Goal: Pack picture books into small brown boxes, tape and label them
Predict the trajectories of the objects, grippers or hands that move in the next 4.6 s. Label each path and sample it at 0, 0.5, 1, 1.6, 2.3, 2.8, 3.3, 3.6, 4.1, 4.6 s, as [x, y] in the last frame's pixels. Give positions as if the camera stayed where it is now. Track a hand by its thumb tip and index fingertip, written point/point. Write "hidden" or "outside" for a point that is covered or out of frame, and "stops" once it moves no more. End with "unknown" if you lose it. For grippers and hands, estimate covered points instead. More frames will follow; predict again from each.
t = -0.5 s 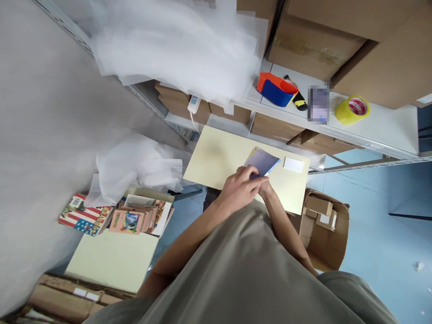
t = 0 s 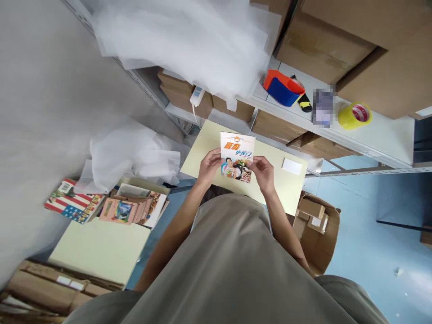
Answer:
small picture book with orange title: [237, 157] [209, 166] [211, 163] [210, 142] stops
left hand: [227, 157]/[223, 150] [214, 164]/[216, 159] [201, 165]/[202, 162] [201, 140]/[203, 139] [154, 177]/[164, 173] [79, 295]/[101, 275] outside outside outside outside
right hand: [247, 162]/[250, 160] [209, 176]/[211, 174] [212, 159]/[218, 161] [214, 143]/[218, 146] [186, 166]/[192, 166] [117, 257]/[129, 248] outside outside outside outside

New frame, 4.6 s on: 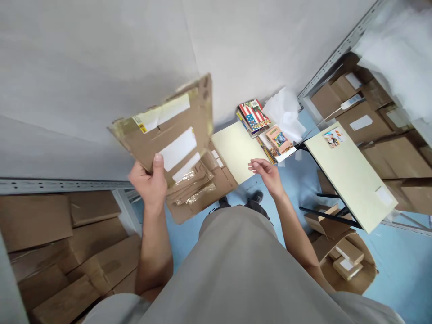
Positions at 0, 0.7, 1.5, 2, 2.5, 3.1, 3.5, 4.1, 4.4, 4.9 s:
small brown cardboard box: [169, 135] [326, 160] [376, 162] [381, 160] [370, 167] [372, 168] [373, 168] [380, 163] [379, 164] [385, 162]
left hand: [166, 154]/[166, 156] [343, 147]/[325, 143] [385, 142]/[368, 142] [385, 142]/[373, 142] [363, 150]/[360, 150] [365, 155]/[364, 156] [383, 147]/[366, 153] [382, 150]/[366, 151] [381, 151]/[366, 152] [375, 149]/[366, 149]
right hand: [254, 163]/[250, 162] [379, 183]/[370, 177] [396, 178]/[394, 187] [396, 176]/[392, 184] [390, 185]/[387, 186] [392, 182]/[389, 178] [397, 180]/[383, 179] [405, 170]/[392, 172] [400, 172]/[388, 174] [404, 174]/[392, 177]

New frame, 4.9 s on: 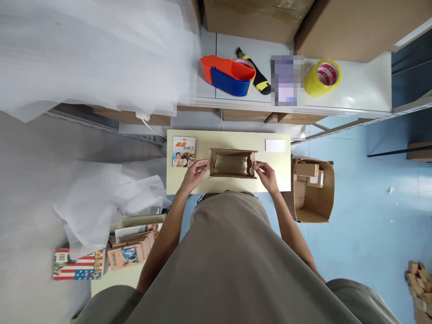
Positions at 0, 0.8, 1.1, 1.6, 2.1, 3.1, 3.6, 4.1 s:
left hand: [209, 169]/[209, 162] [215, 166]/[212, 151] [214, 165]/[214, 163] [214, 164]/[214, 162] [215, 163]/[214, 162] [214, 163]/[212, 161] [236, 149]/[237, 146] [285, 111]/[291, 109]
right hand: [254, 167]/[254, 167] [252, 167]/[258, 153] [253, 166]/[251, 163] [254, 164]/[251, 163] [253, 161]/[252, 160] [254, 164]/[252, 159] [269, 155]/[267, 148] [307, 109]/[308, 86]

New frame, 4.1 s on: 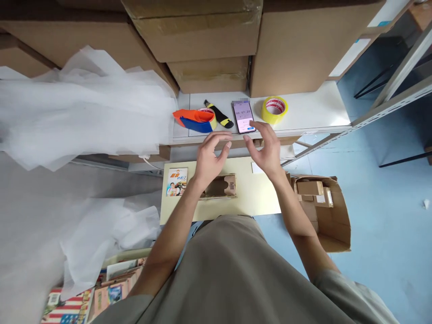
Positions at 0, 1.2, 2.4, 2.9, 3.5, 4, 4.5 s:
orange and blue tape dispenser: [195, 121] [191, 176] [184, 211] [193, 208] [185, 190] [187, 190] [189, 192]
left hand: [227, 142]/[233, 140] [183, 195]/[185, 192] [164, 199]/[174, 201] [168, 195]/[175, 197] [189, 187]/[191, 192] [198, 187]/[200, 190] [202, 203]/[190, 177]
right hand: [245, 138]/[244, 121] [178, 190]/[193, 182] [173, 218]/[192, 214] [183, 211]/[202, 212] [177, 191]/[193, 193] [179, 191]/[194, 193] [180, 195]/[197, 194]

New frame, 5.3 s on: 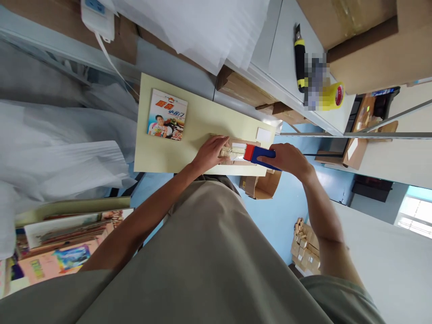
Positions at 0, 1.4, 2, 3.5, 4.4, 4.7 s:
small brown cardboard box: [234, 151] [237, 155] [237, 156] [278, 165] [249, 154] [250, 153]
orange and blue tape dispenser: [262, 157] [288, 166] [265, 161] [283, 50] [285, 53] [285, 53]
left hand: [227, 158]/[231, 136] [222, 144]/[217, 144] [226, 146]/[221, 148] [300, 111]/[297, 91] [229, 149]/[222, 152] [223, 146]/[221, 152]
right hand: [258, 157]/[270, 159] [287, 167]/[292, 170] [265, 164]/[266, 163] [280, 68]/[283, 50] [257, 157]/[252, 162] [261, 157]/[253, 162]

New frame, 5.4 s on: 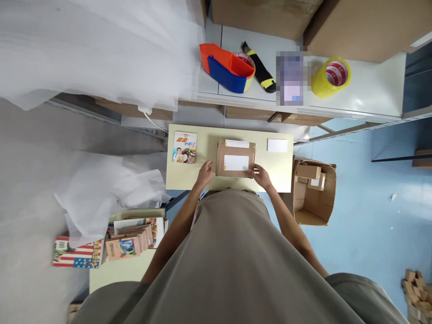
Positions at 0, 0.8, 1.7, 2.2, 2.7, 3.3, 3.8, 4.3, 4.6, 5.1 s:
small brown cardboard box: [236, 158] [234, 160] [233, 155] [230, 148] [229, 128] [228, 129] [228, 129] [228, 129] [228, 129] hidden
white foam sheet: hidden hidden hidden hidden hidden [134, 60] [134, 60] [120, 59] [115, 84] [197, 154]
left hand: [214, 167]/[215, 162] [217, 161]/[215, 163] [212, 160]/[212, 159] [215, 155]/[218, 150] [212, 136]/[213, 133] [139, 98]/[135, 85] [156, 104]/[155, 92] [118, 86]/[134, 89] [110, 123]/[121, 111] [182, 179]/[165, 148]
right hand: [248, 170]/[251, 167] [249, 165]/[252, 167] [258, 159]/[259, 164] [252, 151]/[251, 155] [248, 134]/[253, 136] [157, 98]/[163, 86] [159, 97]/[161, 84] [139, 57]/[155, 79] [97, 69]/[130, 81] [224, 152]/[231, 149]

